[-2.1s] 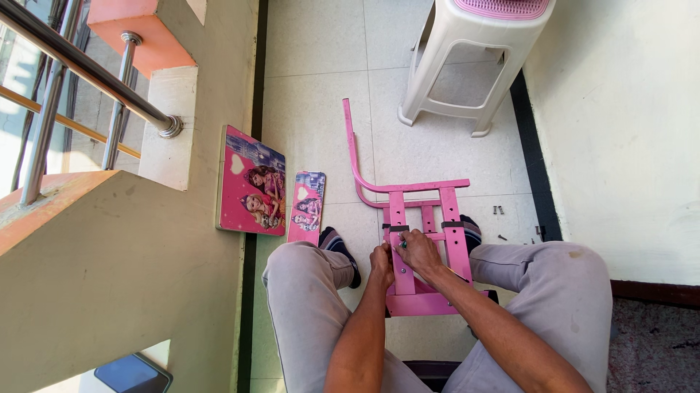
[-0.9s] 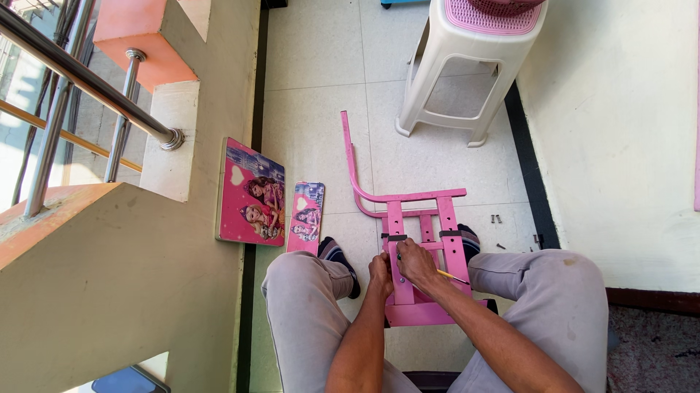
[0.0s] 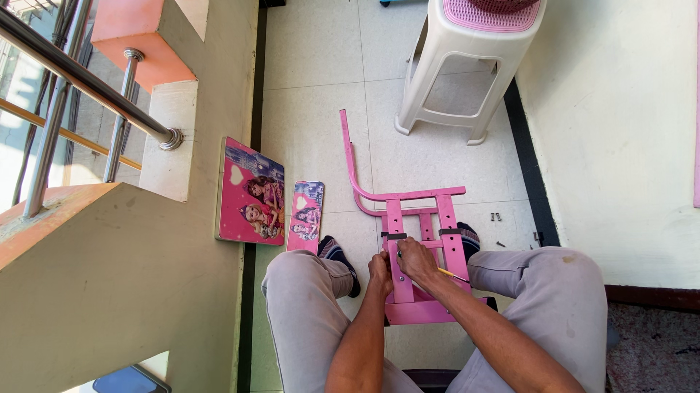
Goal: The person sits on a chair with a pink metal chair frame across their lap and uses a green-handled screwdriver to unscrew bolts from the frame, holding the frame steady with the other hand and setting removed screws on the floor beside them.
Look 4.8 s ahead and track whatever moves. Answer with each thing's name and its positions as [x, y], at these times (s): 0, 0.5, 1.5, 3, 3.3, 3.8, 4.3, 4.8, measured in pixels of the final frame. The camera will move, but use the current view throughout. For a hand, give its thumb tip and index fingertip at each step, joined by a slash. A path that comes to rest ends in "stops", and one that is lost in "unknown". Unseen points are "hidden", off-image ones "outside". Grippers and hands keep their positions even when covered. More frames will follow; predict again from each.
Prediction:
green-handled screwdriver: [441, 270] [440, 271] [441, 273] [442, 275] [441, 276] [441, 276] [440, 272] [406, 247]

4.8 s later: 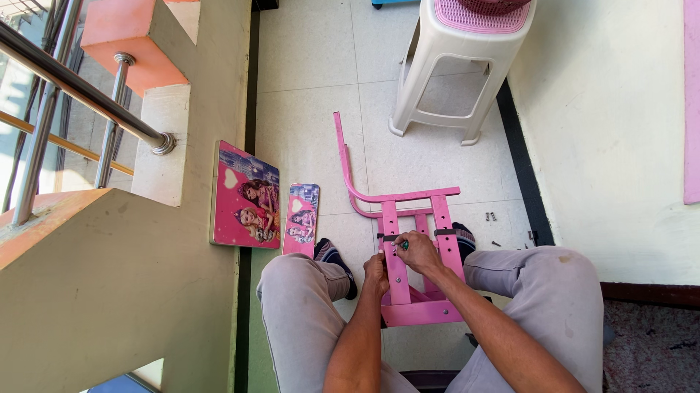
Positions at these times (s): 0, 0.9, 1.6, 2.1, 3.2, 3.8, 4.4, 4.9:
green-handled screwdriver: [404, 245] [425, 224] [462, 227] [450, 245] stops
small metal bolt: hidden [398, 220] [415, 208] [408, 218] stops
left hand: [382, 250]/[387, 253] [370, 216]/[372, 211] [391, 207]/[398, 206] [398, 215]/[401, 218] [399, 223]/[402, 215] stops
right hand: [397, 251]/[397, 244] [409, 228]/[410, 223] [429, 220]/[431, 212] [417, 235]/[420, 224] [421, 229]/[423, 225] [421, 230]/[423, 222] stops

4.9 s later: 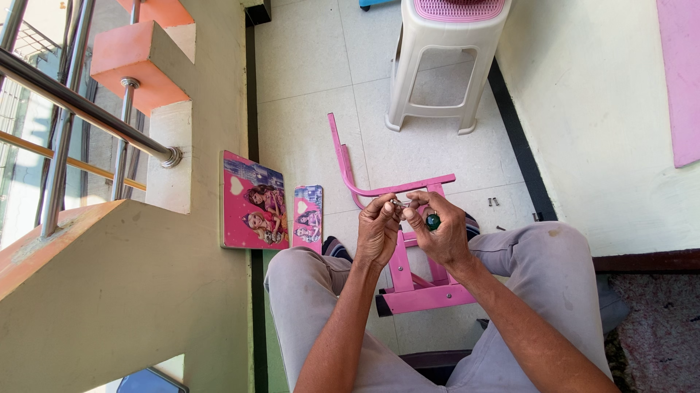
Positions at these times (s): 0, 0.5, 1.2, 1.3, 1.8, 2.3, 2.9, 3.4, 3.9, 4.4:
green-handled screwdriver: [432, 222] [432, 220] [437, 216] [438, 215] [487, 167] [533, 180] [509, 196] [554, 164] [421, 202] [405, 221]
small metal bolt: [401, 204] [402, 203] [406, 203] [407, 205] [450, 154] [519, 180] [498, 198] [495, 216] stops
left hand: [389, 206]/[392, 198] [390, 206]/[392, 197] [404, 209]/[404, 202] [405, 211]/[404, 201] [374, 196]/[385, 186] [366, 223]/[369, 223] [372, 227]/[385, 231] [379, 231]/[395, 236] [384, 231]/[394, 239] [386, 232]/[397, 240]
right hand: [405, 211]/[410, 201] [406, 211]/[411, 201] [414, 205]/[409, 207] [415, 206]/[409, 207] [461, 154]/[455, 152] [519, 183]/[522, 181] [500, 197]/[505, 195] [539, 150]/[543, 157] [410, 208]/[409, 202] [396, 225]/[398, 220]

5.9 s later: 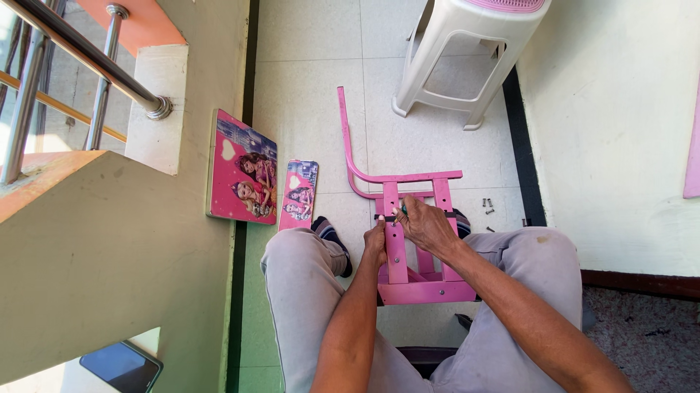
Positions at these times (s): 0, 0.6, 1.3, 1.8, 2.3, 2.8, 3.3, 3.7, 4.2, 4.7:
right hand: [394, 212]/[407, 212] [400, 221]/[407, 216] [398, 222]/[404, 218] [398, 214]/[413, 222] [409, 224]/[411, 226] [395, 221]/[409, 221] [412, 220]/[418, 223] [410, 220]/[421, 227] [391, 222]/[392, 223] [402, 212]/[407, 223]

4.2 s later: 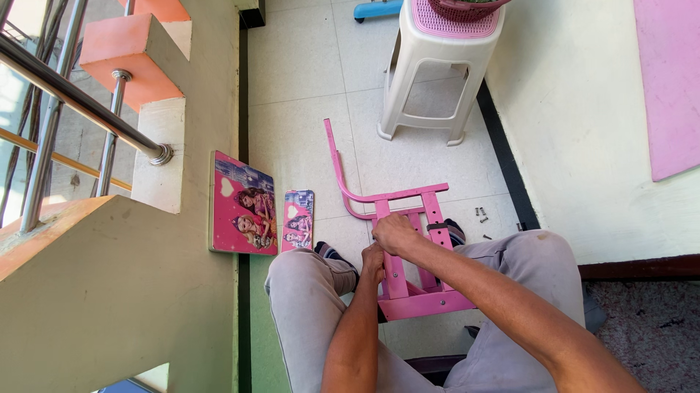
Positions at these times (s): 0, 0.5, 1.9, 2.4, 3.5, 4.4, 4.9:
right hand: [387, 238]/[388, 239] [396, 228]/[403, 238] [402, 234]/[408, 237] [397, 237]/[402, 232] [405, 232]/[407, 229] [401, 238]/[406, 239] [395, 234]/[401, 236]

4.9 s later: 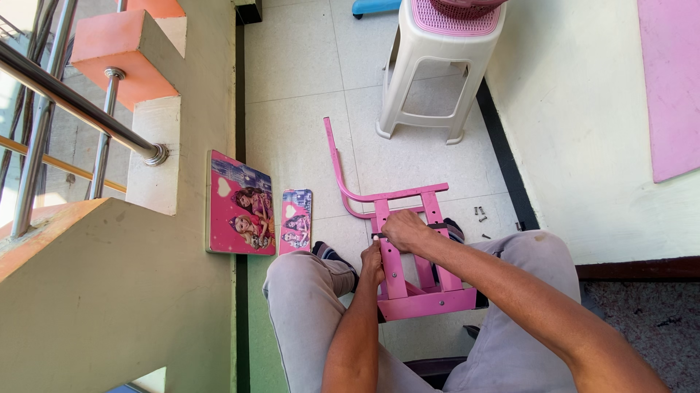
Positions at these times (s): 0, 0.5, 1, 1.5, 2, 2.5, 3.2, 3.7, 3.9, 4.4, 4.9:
right hand: [395, 233]/[401, 236] [388, 234]/[399, 234] [401, 231]/[402, 234] [393, 233]/[397, 236] [386, 233]/[395, 224] [396, 240]/[386, 236] [386, 241]/[381, 227] [386, 245]/[377, 228] [389, 236]/[386, 211] [395, 237]/[382, 220] [391, 237]/[384, 227]

